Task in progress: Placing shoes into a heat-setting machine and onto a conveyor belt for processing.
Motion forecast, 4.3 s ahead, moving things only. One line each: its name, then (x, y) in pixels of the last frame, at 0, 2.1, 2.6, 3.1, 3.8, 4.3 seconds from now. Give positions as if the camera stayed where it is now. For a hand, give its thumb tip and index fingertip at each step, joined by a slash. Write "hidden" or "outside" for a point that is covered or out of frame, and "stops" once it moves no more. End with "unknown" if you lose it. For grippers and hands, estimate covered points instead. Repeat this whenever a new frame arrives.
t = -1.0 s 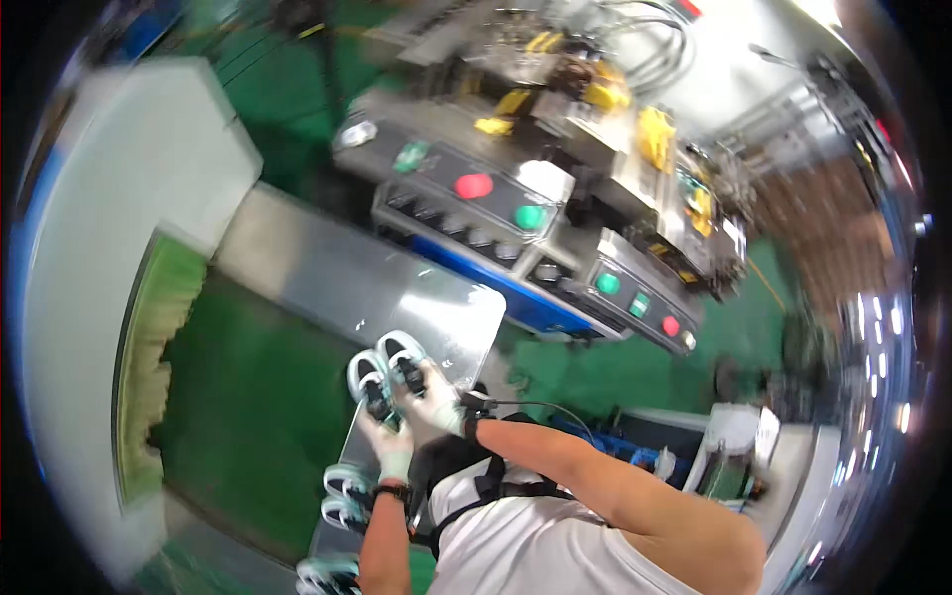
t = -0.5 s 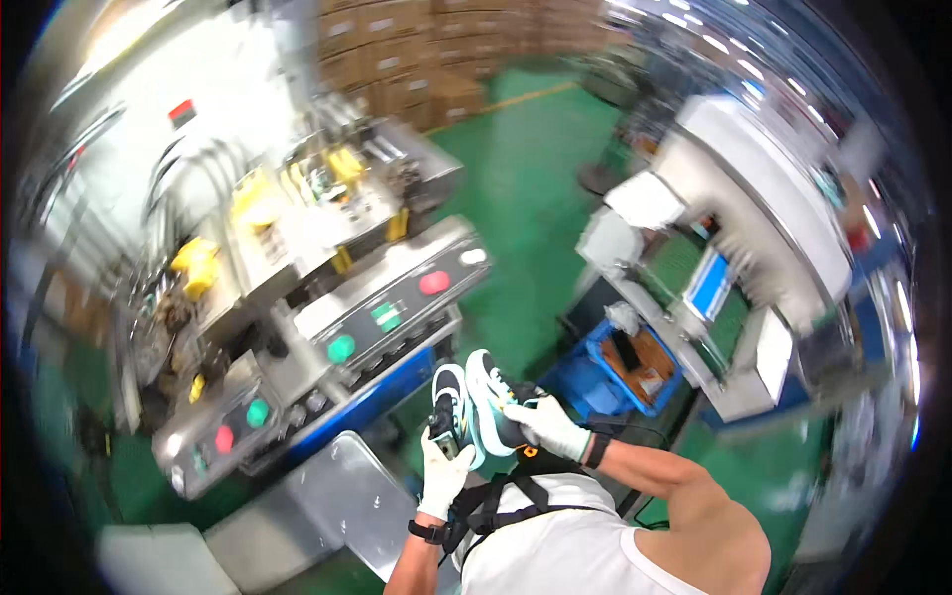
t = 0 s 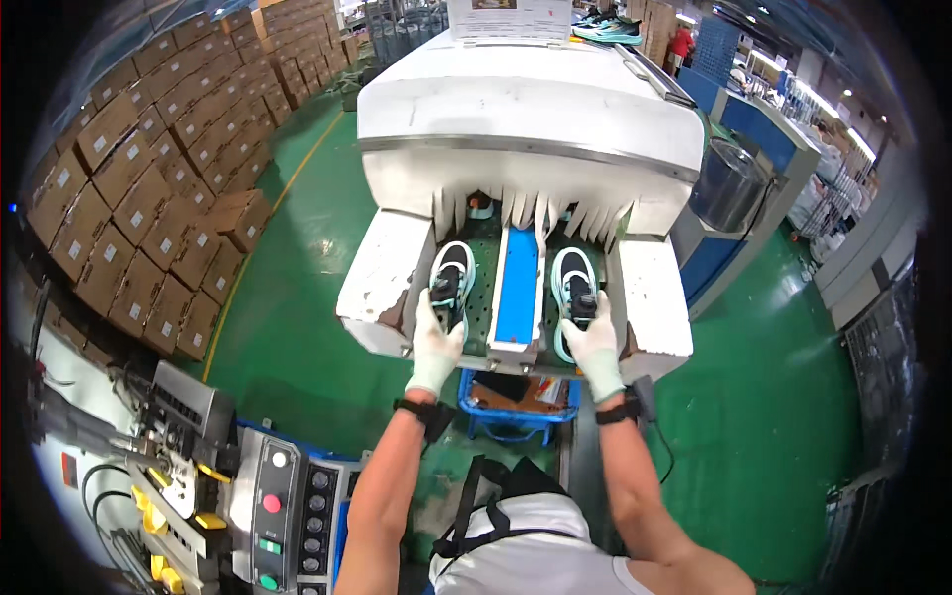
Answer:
black and turquoise sneaker: (451, 283) hidden hidden (471, 212) stops
black and turquoise sneaker: (576, 296) hidden hidden (567, 219) stops
black and turquoise sneaker: hidden hidden outside outside (220, 562) outside
black and turquoise sneaker: hidden hidden hidden outside (189, 585) outside
left hand: (460, 324)/(427, 290) outside outside outside (206, 586)/(197, 592) outside
right hand: (568, 320)/(597, 294) (422, 509)/(404, 494) outside outside (235, 564)/(239, 545) outside/(212, 593)

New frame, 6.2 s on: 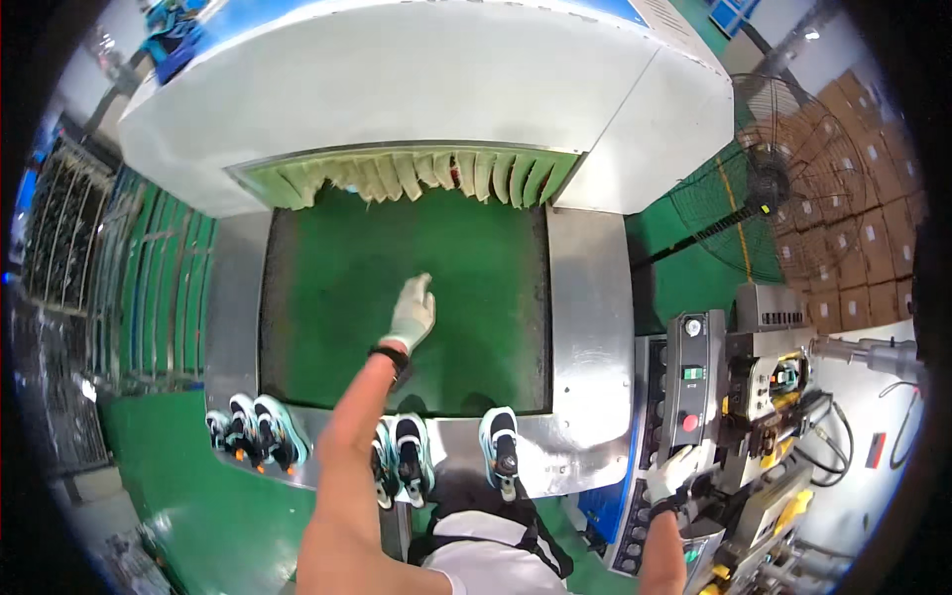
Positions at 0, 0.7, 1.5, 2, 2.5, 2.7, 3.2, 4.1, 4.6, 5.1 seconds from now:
black and turquoise sneaker: (743, 541) (743, 541) (743, 541) (743, 541) (724, 523) (730, 541) (624, 526) (494, 449) stops
black and turquoise sneaker: hidden (317, 195) (673, 540) outside outside outside (727, 521) (741, 534) stops
left hand: (429, 294)/(427, 275) (299, 193)/(295, 189) (628, 533)/(650, 527) (714, 560)/(731, 541) (726, 518)/(737, 504) (735, 527)/(733, 518) (571, 526)/(580, 502) (453, 423)/(440, 390) (420, 155)/(418, 149) (412, 188)/(408, 179)
right hand: (665, 454)/(697, 443) (576, 591)/(595, 587) (609, 526)/(629, 509) outside outside outside (719, 511)/(716, 514) (616, 521)/(655, 510) outside outside

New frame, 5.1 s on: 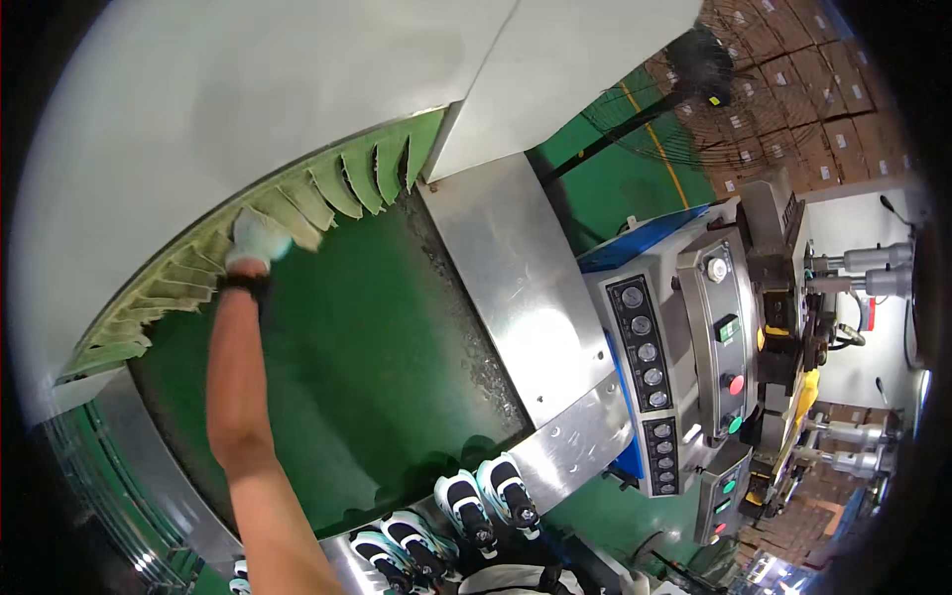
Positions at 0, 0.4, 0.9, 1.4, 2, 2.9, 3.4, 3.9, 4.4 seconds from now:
black and turquoise sneaker: (820, 319) (820, 319) (820, 319) (820, 319) (820, 319) (820, 319) (820, 319) (820, 319) (769, 286)
black and turquoise sneaker: (277, 244) (489, 484) (771, 523) (800, 485) (775, 474) (792, 479) (800, 489) (791, 477) (760, 471)
left hand: (244, 228)/(235, 216) (426, 458)/(404, 437) (684, 484)/(686, 455) (692, 465)/(694, 443) (649, 465)/(641, 443) (651, 454)/(651, 434) (752, 412)/(769, 381) (748, 286)/(755, 259) (727, 255)/(738, 224)
right hand: (608, 572)/(618, 559) (580, 515)/(577, 496) (704, 517)/(678, 496) (749, 499)/(745, 469) (731, 487)/(723, 457) (745, 496)/(735, 463) (745, 498)/(741, 465) (745, 497)/(739, 464) (745, 501)/(730, 473)

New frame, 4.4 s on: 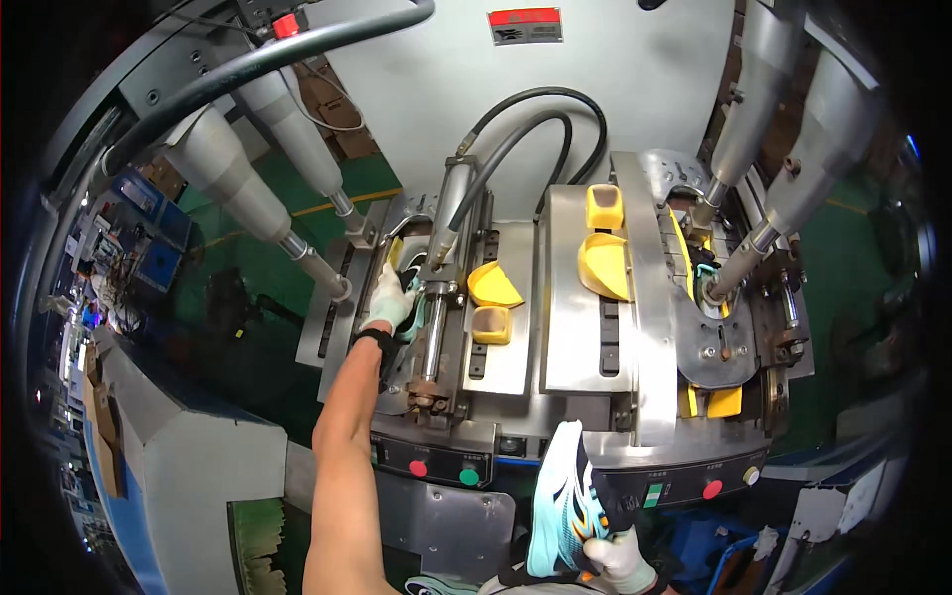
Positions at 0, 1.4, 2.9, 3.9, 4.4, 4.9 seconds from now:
black and turquoise sneaker: (409, 297) (435, 584) (444, 585) stops
black and turquoise sneaker: (705, 275) (705, 275) (705, 275) (705, 275) (705, 275) (643, 294)
black and turquoise sneaker: (565, 503) (457, 238) hidden (395, 261) stops
black and turquoise sneaker: hidden hidden hidden (440, 574) (706, 510) (728, 503)
left hand: (413, 293)/(388, 263) (471, 583)/(441, 586) (300, 587)/(297, 585) outside/(455, 588) (682, 406)/(682, 367) (632, 290)/(622, 283)
right hand: (583, 544)/(588, 490) (426, 250)/(430, 252) (474, 589)/(478, 563) outside/(462, 569) (711, 533)/(707, 509) (730, 530)/(729, 510)

